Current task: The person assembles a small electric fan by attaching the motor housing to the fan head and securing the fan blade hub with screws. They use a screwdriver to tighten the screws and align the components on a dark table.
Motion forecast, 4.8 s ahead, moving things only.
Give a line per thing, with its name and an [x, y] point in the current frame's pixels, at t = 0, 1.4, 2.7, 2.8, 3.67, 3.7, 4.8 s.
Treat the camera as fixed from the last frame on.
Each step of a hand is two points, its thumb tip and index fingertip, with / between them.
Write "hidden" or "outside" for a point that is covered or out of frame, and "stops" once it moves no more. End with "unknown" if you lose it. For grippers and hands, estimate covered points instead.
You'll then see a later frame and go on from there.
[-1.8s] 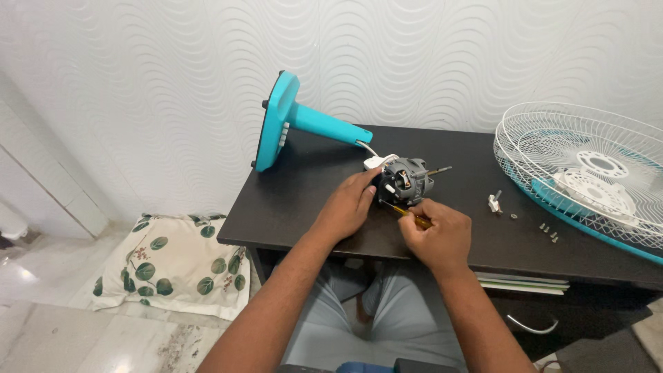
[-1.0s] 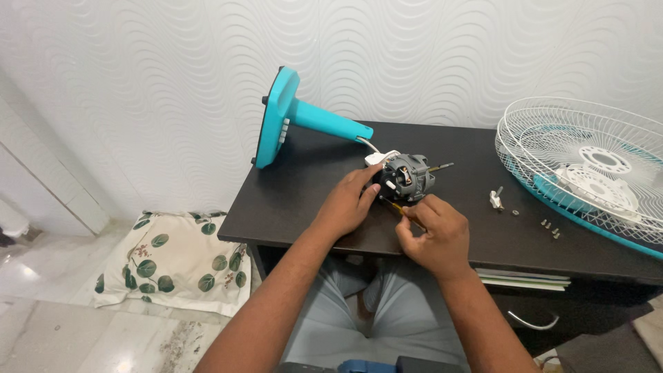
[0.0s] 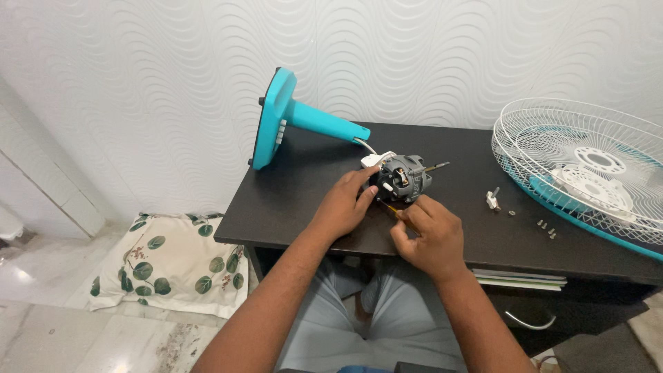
yellow-handled screwdriver: [400, 214] [460, 208] [471, 214] [472, 213] [476, 210] [475, 210] [471, 213]
left hand: [374, 190]/[376, 167] [374, 192]/[374, 167] [387, 201]/[377, 173] [386, 201]/[376, 173] [378, 191]/[371, 171] [377, 191]/[370, 171] [377, 183]/[370, 167]
right hand: [402, 220]/[404, 218] [469, 206]/[473, 212] [463, 209]/[473, 218] [465, 210]/[473, 218] [476, 229]/[478, 221] [488, 228]/[489, 222] outside

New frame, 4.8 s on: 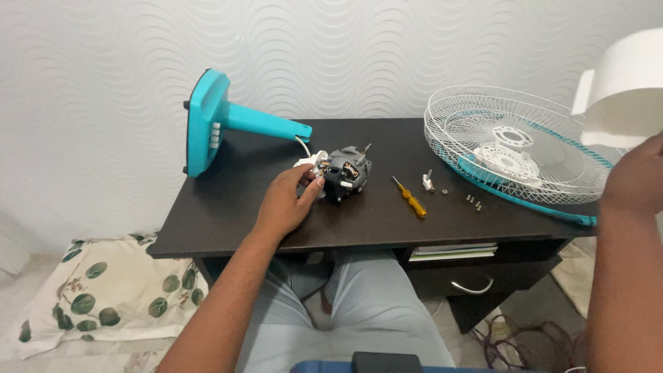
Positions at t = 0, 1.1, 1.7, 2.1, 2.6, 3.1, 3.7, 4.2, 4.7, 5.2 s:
grey fan motor: [345, 173] [343, 173] [343, 178] [340, 180] [357, 177] [358, 185] [352, 186] [340, 184] stops
white cylindrical motor housing: [624, 91] [262, 175] [252, 181] [249, 179] [260, 181] [269, 172] [260, 171] [249, 173] [267, 173] [264, 158]
left hand: [320, 183]/[312, 167] [245, 167]/[261, 164] [215, 167]/[244, 162] [211, 169]/[241, 162] [218, 168]/[244, 163] [238, 162]/[230, 168] [238, 162]/[221, 165] [216, 169]/[214, 173] [229, 165]/[229, 171] [225, 166]/[231, 174]
right hand: [648, 129]/[641, 122] [311, 227]/[313, 229] [339, 155]/[372, 170] [334, 169]/[368, 166] [371, 157]/[377, 162] [371, 164]/[369, 165] [363, 165]/[365, 166] [340, 169]/[364, 169] [336, 165]/[367, 158] [324, 178]/[342, 159]

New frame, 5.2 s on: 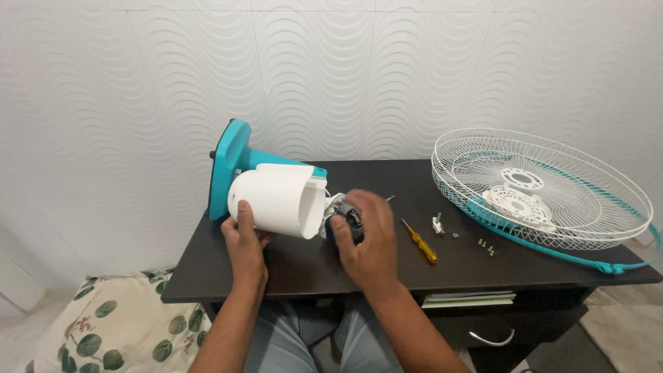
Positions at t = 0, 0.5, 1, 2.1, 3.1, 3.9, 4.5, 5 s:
grey fan motor: [348, 220] [348, 220] [348, 220] [348, 220] [364, 231] [354, 231] [353, 245] [358, 234]
white cylindrical motor housing: [278, 200] [361, 158] [543, 164] [552, 180] stops
turquoise fan base with neck: [239, 160] [239, 160] [239, 160] [239, 160] [237, 169] [234, 170] [235, 170] [231, 174]
left hand: [240, 206]/[245, 212] [279, 215]/[281, 206] [298, 220]/[294, 211] [317, 230]/[304, 218] [334, 269]/[339, 253] [332, 250]/[306, 200] [336, 260]/[325, 217] [344, 272]/[331, 223]
right hand: [335, 221]/[353, 202] [388, 200]/[393, 194] [547, 180]/[557, 176] [382, 234]/[390, 205] [356, 240]/[381, 212] [356, 261]/[379, 203] [343, 272]/[365, 212] [354, 257]/[373, 206]

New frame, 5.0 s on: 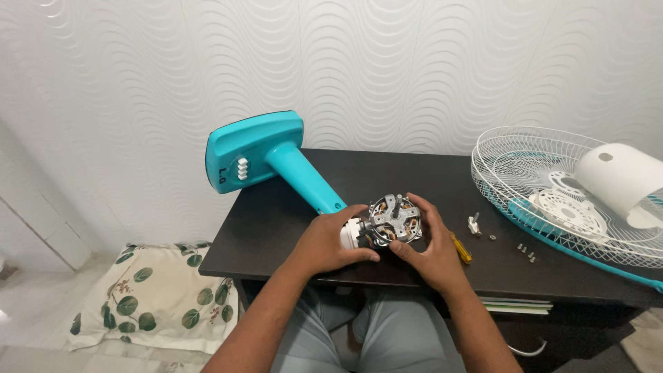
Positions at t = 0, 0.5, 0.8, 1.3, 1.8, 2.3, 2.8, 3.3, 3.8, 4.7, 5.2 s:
grey fan motor: [395, 222] [394, 222] [394, 223] [392, 223] [393, 224] [396, 223] [375, 225] [371, 230] hidden hidden hidden
white perforated round motor cover: [568, 212] [568, 212] [568, 212] [568, 212] [567, 206] [573, 123] [405, 224] [389, 232] [393, 234] stops
left hand: [376, 259]/[365, 210] [374, 246]/[366, 215] [373, 247]/[366, 214] [373, 247]/[364, 212] [374, 248]/[366, 213] [375, 247]/[366, 211] [372, 250]/[364, 215] [372, 249]/[366, 214] [371, 262]/[366, 214] [368, 249]/[366, 213] [368, 250]/[366, 212]
right hand: [387, 245]/[409, 195] [384, 250]/[416, 194] [464, 229]/[499, 200] [548, 207]/[565, 210] [550, 200]/[562, 201] [604, 105]/[613, 111] [426, 174]/[415, 183] [428, 193]/[425, 198] [428, 204]/[431, 207] [413, 248]/[434, 209] [377, 263]/[425, 207]

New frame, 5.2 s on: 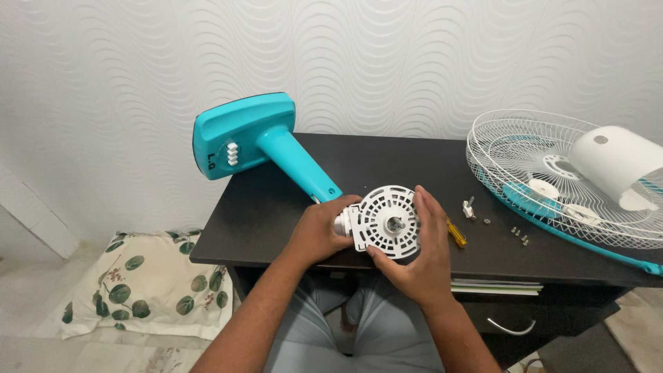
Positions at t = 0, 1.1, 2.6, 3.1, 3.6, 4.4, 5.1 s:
left hand: [362, 237]/[359, 199] [363, 238]/[362, 203] [363, 252]/[360, 210] [366, 251]/[359, 211] [358, 265]/[355, 209] [362, 228]/[354, 218] [363, 236]/[356, 218]
right hand: [370, 250]/[418, 193] [380, 228]/[417, 193] [375, 227]/[408, 190] [374, 227]/[406, 189] stops

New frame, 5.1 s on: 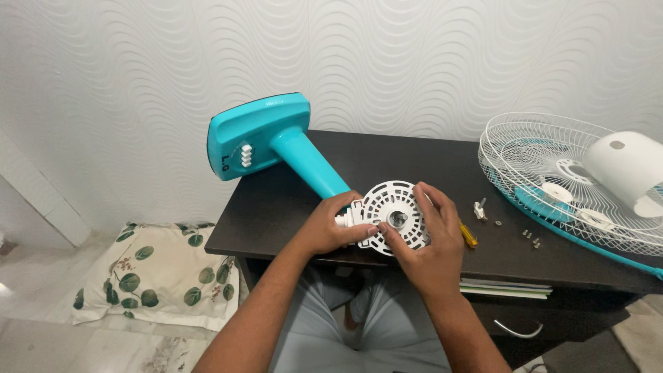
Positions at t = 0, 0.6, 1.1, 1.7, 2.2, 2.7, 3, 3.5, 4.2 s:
white perforated round motor cover: [396, 218] [394, 219] [390, 222] [387, 230] [384, 230] [381, 231] [379, 232] [377, 229] [372, 232]
turquoise fan base with neck: [275, 139] [275, 139] [275, 139] [274, 145] [269, 150] stops
left hand: [375, 233]/[367, 215] [367, 213]/[365, 215] [370, 219]/[360, 224] [364, 227]/[366, 232] [360, 229]/[368, 231] [370, 227]/[359, 209] [381, 218]/[381, 208] [384, 218]/[378, 222] [375, 217]/[369, 220]
right hand: [384, 227]/[416, 189] [382, 228]/[415, 190] [381, 233]/[411, 193] [374, 242]/[417, 195] [372, 241]/[411, 197] [370, 243]/[405, 197] [368, 242]/[402, 192] [368, 243]/[394, 192] [362, 245]/[395, 189]

